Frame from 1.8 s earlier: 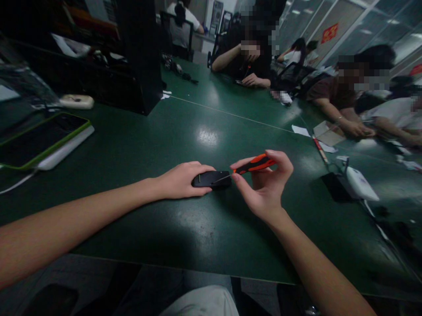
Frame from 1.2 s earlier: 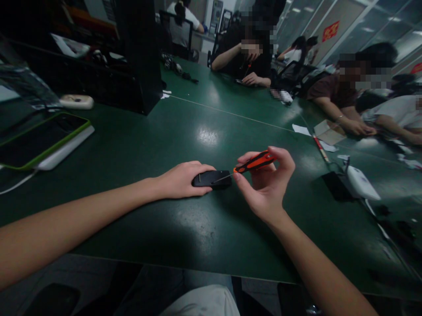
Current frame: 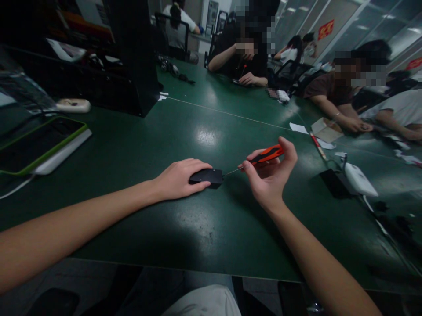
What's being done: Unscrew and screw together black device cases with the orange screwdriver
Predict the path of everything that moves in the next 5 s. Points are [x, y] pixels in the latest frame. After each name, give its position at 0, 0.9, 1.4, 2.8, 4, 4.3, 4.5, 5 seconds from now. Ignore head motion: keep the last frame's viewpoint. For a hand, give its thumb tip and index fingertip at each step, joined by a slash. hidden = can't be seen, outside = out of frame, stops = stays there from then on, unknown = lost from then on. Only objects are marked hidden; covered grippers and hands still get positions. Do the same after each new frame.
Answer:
orange and black screwdriver: [253, 161] [254, 159] [257, 174] [257, 185] [233, 180] [225, 182] [226, 177] [223, 175]
right hand: [246, 163]/[277, 138] [248, 157]/[272, 139] [254, 174]/[273, 166] [251, 190]/[257, 194] [231, 181]/[235, 181] [226, 185]/[221, 178] [227, 178]/[227, 176] [224, 178]/[221, 171]

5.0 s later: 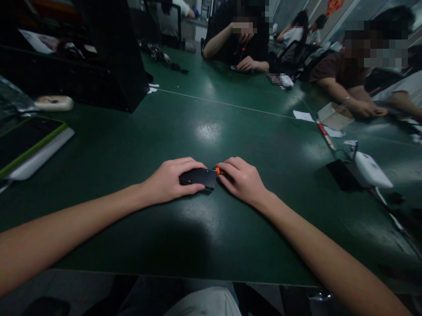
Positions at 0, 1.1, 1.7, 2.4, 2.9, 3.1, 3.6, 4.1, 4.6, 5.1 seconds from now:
flat black case lid: [198, 177] [199, 178] [199, 177] [199, 173] [199, 174] [199, 174] [199, 167] [194, 158] [193, 156] [195, 161]
left hand: [204, 186]/[207, 170] [204, 186]/[208, 171] [203, 184]/[207, 169] [201, 180]/[207, 167] [199, 180]/[208, 167] [198, 179]/[209, 164] [200, 177]/[209, 156] [194, 164]/[204, 148] [196, 165]/[201, 169] [198, 165]/[207, 159]

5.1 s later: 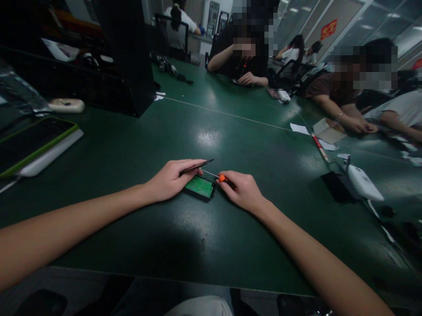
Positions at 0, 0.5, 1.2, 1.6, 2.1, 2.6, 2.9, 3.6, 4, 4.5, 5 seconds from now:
orange and black screwdriver: [222, 178] [215, 172] stops
flat black case lid: [197, 166] [184, 148] [187, 151] [191, 156] [193, 156] [196, 160] [206, 185] [218, 211] [393, 225] [385, 224] [383, 225]
black case base with green circuit board: [198, 188] [198, 188] [188, 197] [208, 201] [371, 223] [371, 226] stops
left hand: [200, 170]/[209, 165] [194, 153]/[197, 159] [196, 157]/[199, 165] [198, 162]/[202, 170] [198, 163]/[201, 173] [198, 166]/[202, 166] [207, 191]/[209, 181] [205, 216]/[216, 185] [207, 207]/[217, 192] [207, 201]/[216, 190] [206, 201]/[216, 192]
right hand: [220, 182]/[217, 178] [220, 180]/[215, 173] [186, 221]/[183, 191] [220, 218]/[206, 189] [353, 224]/[362, 215] unknown

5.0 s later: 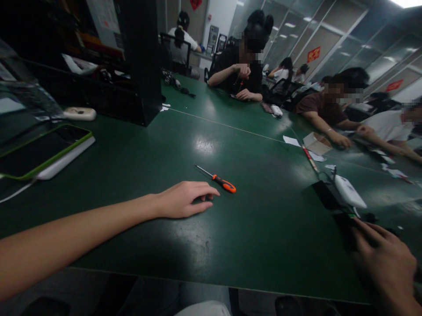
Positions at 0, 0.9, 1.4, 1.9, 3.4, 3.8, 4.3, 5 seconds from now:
orange and black screwdriver: [217, 178] [217, 178] [217, 178] [217, 178] [216, 178] [234, 162] [238, 168] [237, 171]
closed black device case: [327, 195] [327, 195] [327, 195] [327, 195] [207, 198] [205, 199] [202, 198] [202, 197]
left hand: [211, 206]/[219, 197] [211, 206]/[218, 201] [210, 206]/[216, 205] [211, 205]/[215, 207] [209, 202]/[217, 188] stops
right hand: [356, 228]/[356, 220] [348, 219]/[347, 214] [350, 218]/[351, 215] [355, 216]/[355, 217] [223, 187]/[222, 179] [234, 160]/[236, 159] [237, 158]/[242, 161] [242, 174]/[238, 174]

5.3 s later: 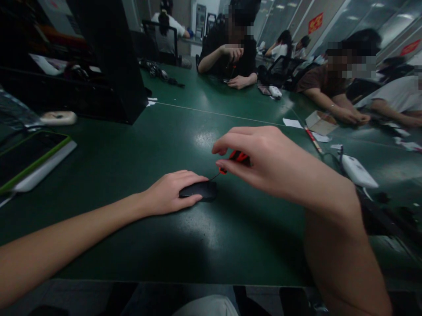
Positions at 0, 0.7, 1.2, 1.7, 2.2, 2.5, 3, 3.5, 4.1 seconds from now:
orange and black screwdriver: [225, 168] [226, 164] [215, 172] [210, 176] [208, 177] [207, 174] [202, 175] [201, 173] [203, 168]
left hand: [200, 197]/[208, 180] [199, 195]/[205, 181] [199, 194]/[203, 178] [199, 194]/[203, 179] [198, 192]/[202, 179] [199, 194]/[203, 179] [198, 193]/[200, 182] [198, 193]/[197, 184] [199, 194]/[201, 182]
right hand: [226, 164]/[213, 158] [230, 160]/[214, 156] [224, 168]/[206, 167] [215, 171]/[202, 172] [208, 174]/[191, 170] [210, 173]/[197, 173] [203, 172]/[190, 171] [203, 171]/[178, 159] [191, 166]/[187, 159]

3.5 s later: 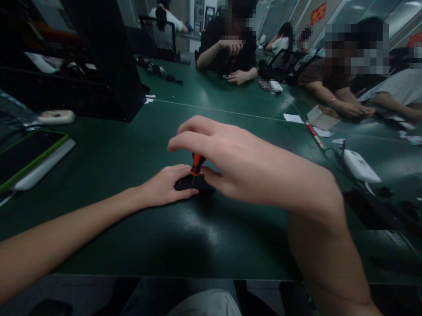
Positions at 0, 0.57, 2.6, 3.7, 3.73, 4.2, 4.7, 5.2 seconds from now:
orange and black screwdriver: [196, 168] [198, 163] [235, 171] [227, 180] [225, 181] [221, 179] [214, 176] [212, 174]
left hand: [197, 189]/[196, 180] [197, 190]/[200, 178] [197, 186]/[205, 175] [197, 186]/[202, 173] stops
right hand: [198, 166]/[173, 154] [186, 162]/[183, 154] [233, 168]/[233, 169] [225, 166]/[232, 180] [222, 168]/[229, 182] [219, 171]/[227, 181] [213, 182]/[218, 177] [213, 179]/[211, 172]

